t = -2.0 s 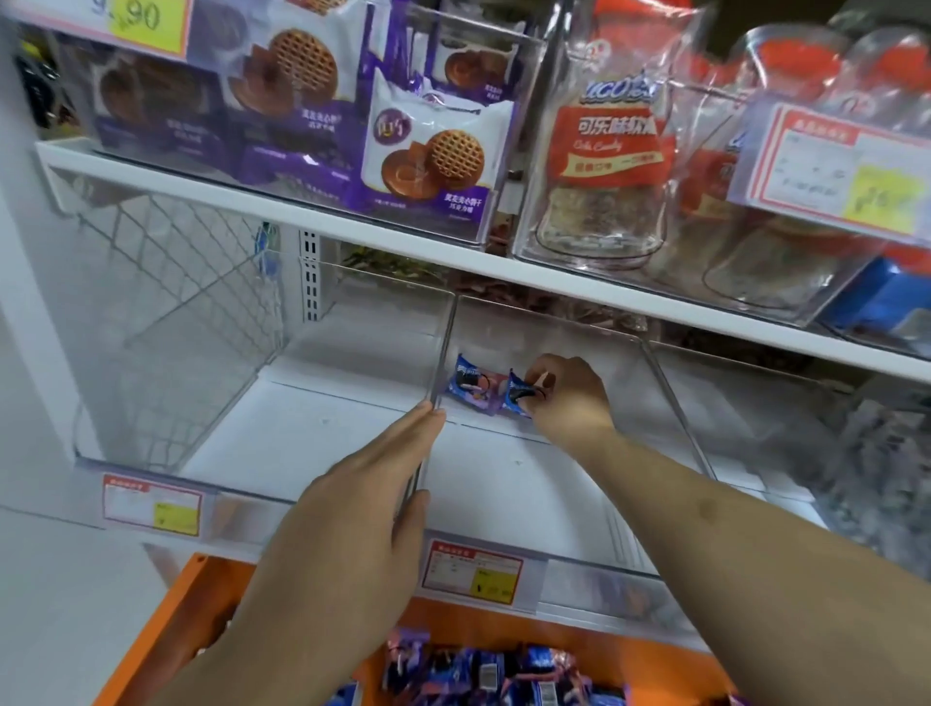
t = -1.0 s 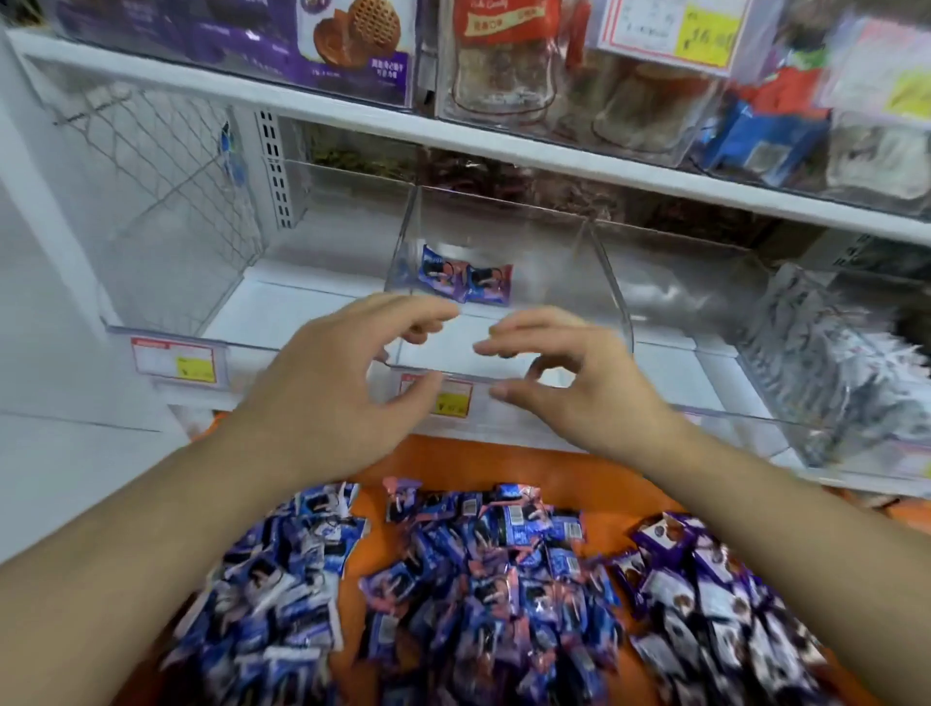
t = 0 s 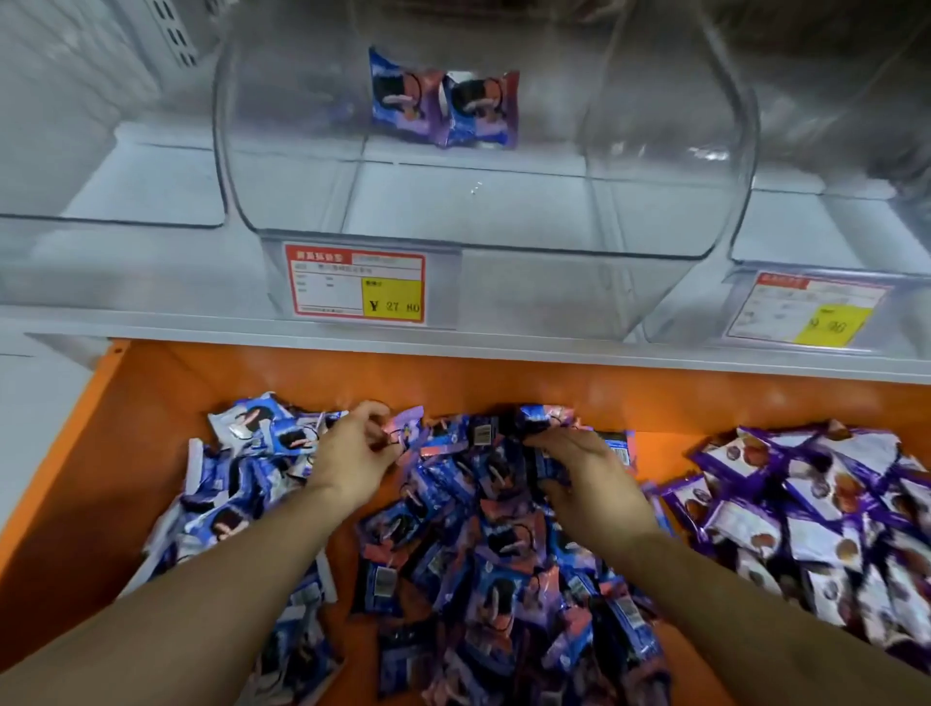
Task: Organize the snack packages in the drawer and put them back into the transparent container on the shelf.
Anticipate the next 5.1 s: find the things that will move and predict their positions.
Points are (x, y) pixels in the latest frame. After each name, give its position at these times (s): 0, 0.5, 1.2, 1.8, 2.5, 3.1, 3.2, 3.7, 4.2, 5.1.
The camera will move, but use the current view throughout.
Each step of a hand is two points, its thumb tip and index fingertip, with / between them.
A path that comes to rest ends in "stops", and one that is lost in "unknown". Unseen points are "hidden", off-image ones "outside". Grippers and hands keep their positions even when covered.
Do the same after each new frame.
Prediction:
blue and pink cookie packet: (403, 432) (386, 441) hidden hidden hidden (586, 65) (581, 70) (555, 103) outside hidden
blue and pink cookie packet: (550, 463) (553, 454) outside outside hidden (779, 133) (779, 131) (772, 138) (726, 107) (553, 118)
left hand: (399, 450)/(391, 422) (377, 457)/(371, 421) unknown
right hand: (555, 484)/(531, 438) (525, 493)/(509, 427) unknown

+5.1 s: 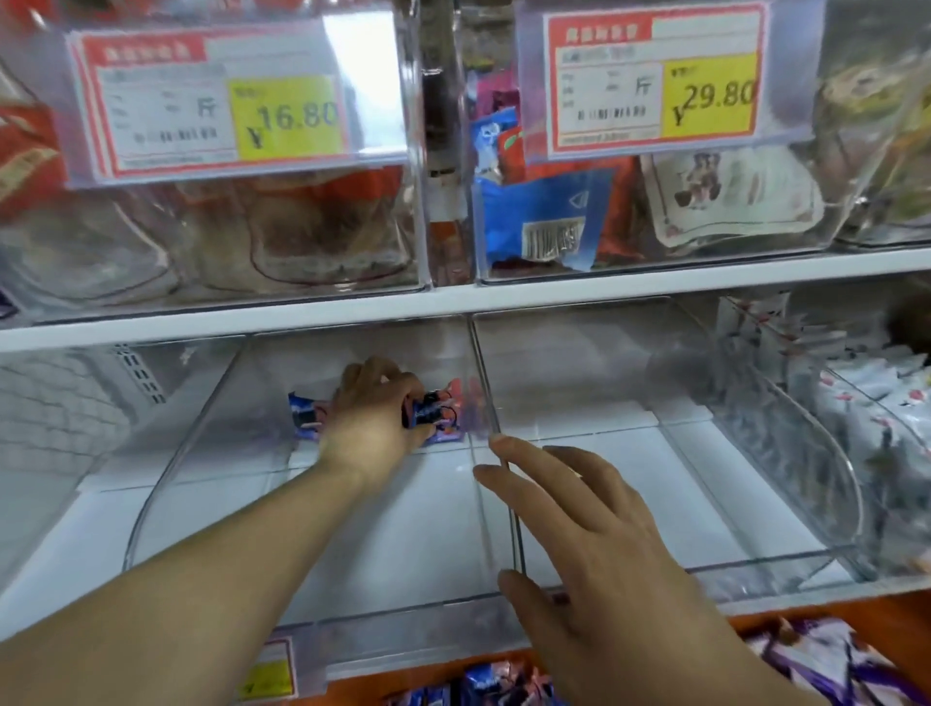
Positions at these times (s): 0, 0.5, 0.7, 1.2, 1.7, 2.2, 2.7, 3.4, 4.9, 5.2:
blue and pink cookie packet: hidden hidden hidden hidden outside outside outside (129, 588) (360, 448) (383, 426)
blue and pink cookie packet: hidden hidden hidden hidden outside outside outside (279, 462) (315, 436) (315, 436)
left hand: (428, 431)/(413, 404) (431, 460)/(420, 419) (382, 627)/(381, 589) outside outside outside outside (65, 635)/(20, 572) (114, 629)/(65, 487) (128, 641)/(40, 504)
right hand: (505, 584)/(474, 471) (503, 572)/(481, 461) (505, 629)/(480, 524) outside outside outside outside (295, 471)/(294, 456) (355, 465)/(341, 444) (381, 437)/(370, 418)

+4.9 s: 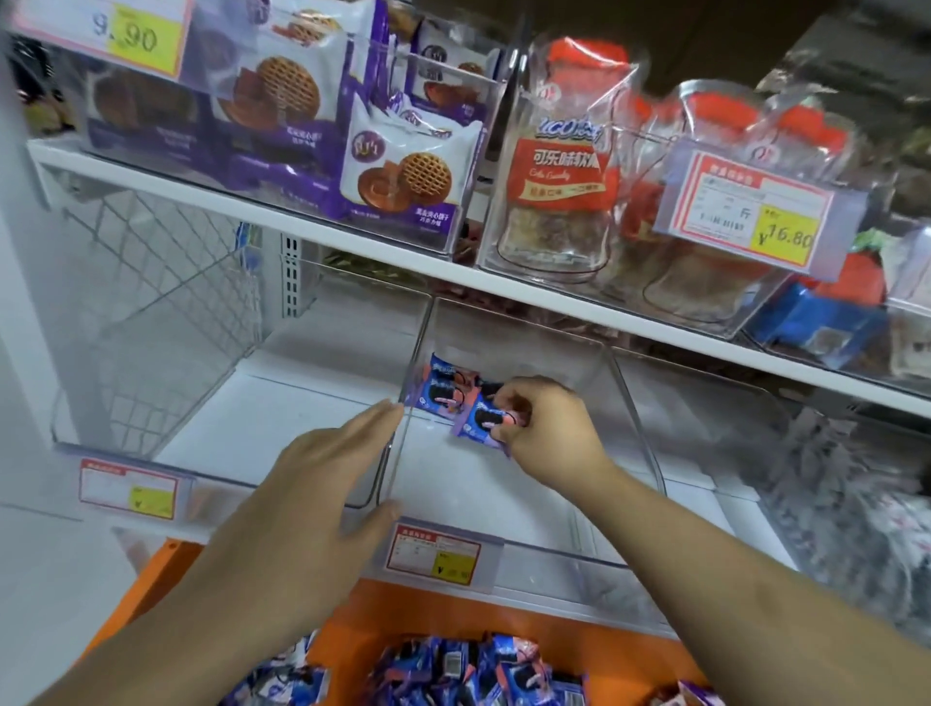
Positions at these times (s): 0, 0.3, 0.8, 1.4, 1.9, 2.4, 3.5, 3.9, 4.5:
blue and pink cookie packet: hidden hidden hidden outside outside outside outside (512, 604) (366, 455)
blue and pink cookie packet: hidden hidden hidden hidden (464, 701) (517, 701) (728, 675) (686, 676) (453, 405)
left hand: (412, 489)/(407, 377) (407, 501)/(402, 384) (404, 508)/(405, 386) outside outside outside outside/(617, 652) (525, 608)/(476, 518) (371, 460)/(358, 430)
right hand: (503, 433)/(498, 412) (504, 417)/(498, 398) (508, 419)/(502, 384) outside outside/(461, 660) outside outside/(742, 639) outside/(729, 673) (454, 423)/(474, 400)

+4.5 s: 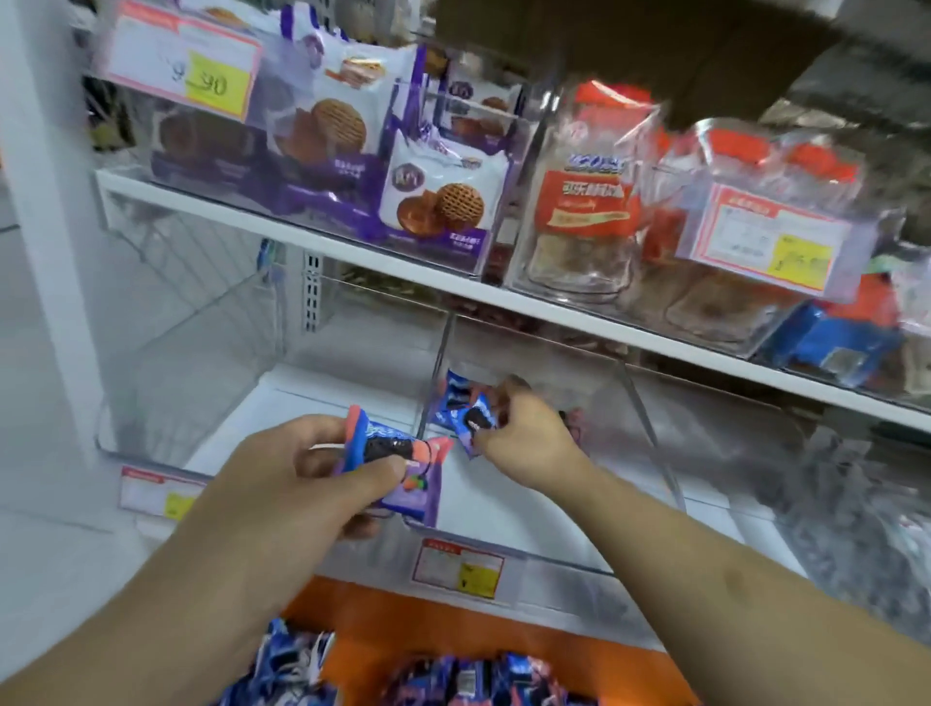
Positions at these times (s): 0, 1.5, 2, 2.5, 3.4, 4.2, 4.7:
blue and pink cookie packet: (396, 466) (509, 436) (503, 431) (510, 441) stops
blue and pink cookie packet: hidden hidden hidden hidden outside outside (629, 649)
blue and pink cookie packet: hidden hidden hidden hidden outside outside (749, 705)
left hand: (400, 470)/(386, 442) (429, 538)/(436, 406) (433, 526)/(434, 405) outside/(498, 685) outside outside/(622, 700) outside/(630, 607)
right hand: (472, 437)/(491, 414) (519, 447)/(514, 425) (516, 448)/(512, 414) outside/(531, 674) outside outside outside/(768, 680)

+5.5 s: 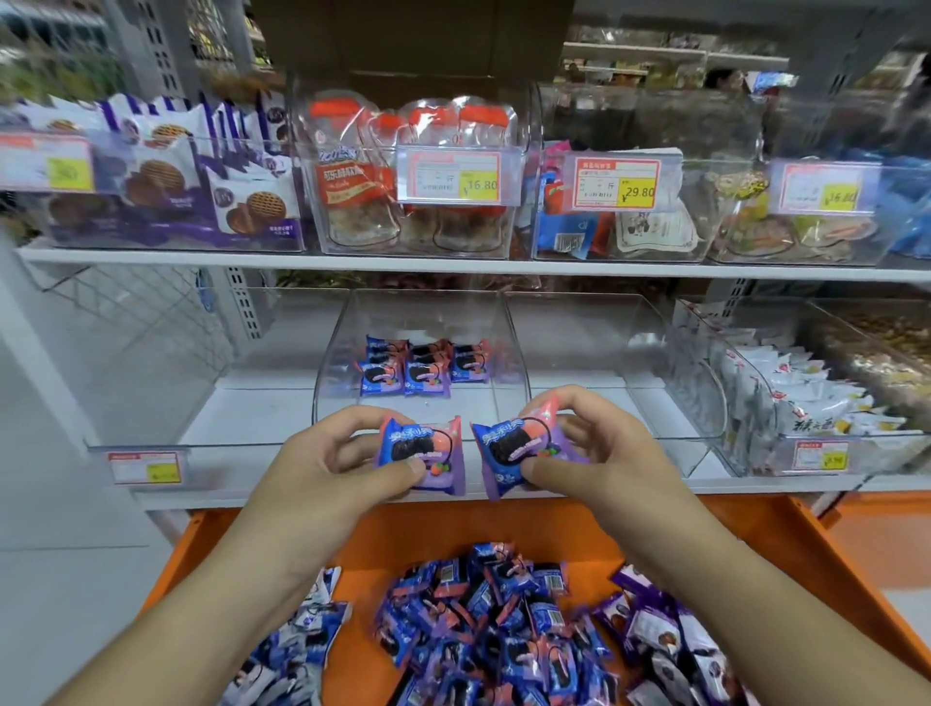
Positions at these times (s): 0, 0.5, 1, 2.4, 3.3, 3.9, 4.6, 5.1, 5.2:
blue and pink cookie packet: (422, 454) (458, 367) (475, 367) (492, 343) hidden hidden hidden hidden hidden
blue and pink cookie packet: (519, 450) (535, 376) (545, 384) (513, 387) (477, 385) stops
blue and pink cookie packet: hidden hidden hidden hidden hidden hidden (457, 687) (431, 542) (421, 493)
blue and pink cookie packet: hidden hidden hidden hidden hidden hidden (514, 657) (491, 526) (501, 489)
left hand: (420, 474)/(416, 433) (463, 379)/(453, 360) (474, 377)/(474, 355) (509, 394)/(510, 364) (479, 393)/(472, 371) (460, 540)/(466, 532) outside/(465, 671) (458, 571)/(445, 525) (453, 521)/(435, 484)
right hand: (526, 470)/(529, 436) (536, 391)/(542, 360) (542, 398)/(555, 368) (507, 402)/(516, 358) (524, 423)/(520, 359) (515, 550)/(496, 521) (526, 675)/(517, 637) (486, 542)/(504, 518) (497, 503)/(505, 474)

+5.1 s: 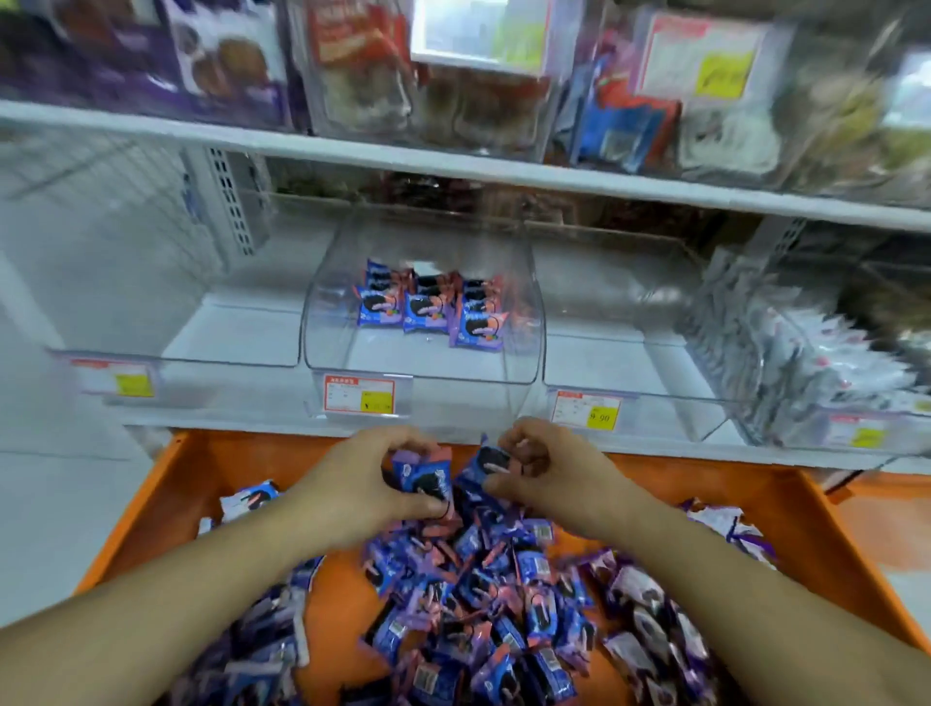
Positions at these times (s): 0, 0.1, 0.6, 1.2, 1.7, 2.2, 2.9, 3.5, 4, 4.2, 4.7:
blue and pink cookie packet: (423, 479) (416, 426) (377, 366) (302, 296) (325, 299) (372, 298) (376, 316) stops
blue and pink cookie packet: (489, 467) (506, 430) (519, 388) (425, 312) (430, 320) stops
left hand: (450, 511)/(440, 463) (449, 460)/(432, 417) (387, 385)/(387, 344) (300, 288)/(279, 271) (318, 287)/(300, 274) (312, 319)/(292, 241) (313, 343)/(288, 251) (379, 506)/(391, 467) (415, 524)/(414, 486) (418, 518)/(416, 492) (409, 528)/(413, 513)
right hand: (483, 484)/(504, 461) (500, 445)/(513, 414) (529, 401)/(532, 366) (438, 317)/(430, 303) (401, 279)/(378, 272) (381, 308)/(378, 284) (384, 314)/(379, 299) (454, 513)/(445, 481) (491, 535)/(492, 495) (494, 542)/(493, 506) (484, 542)/(476, 515)

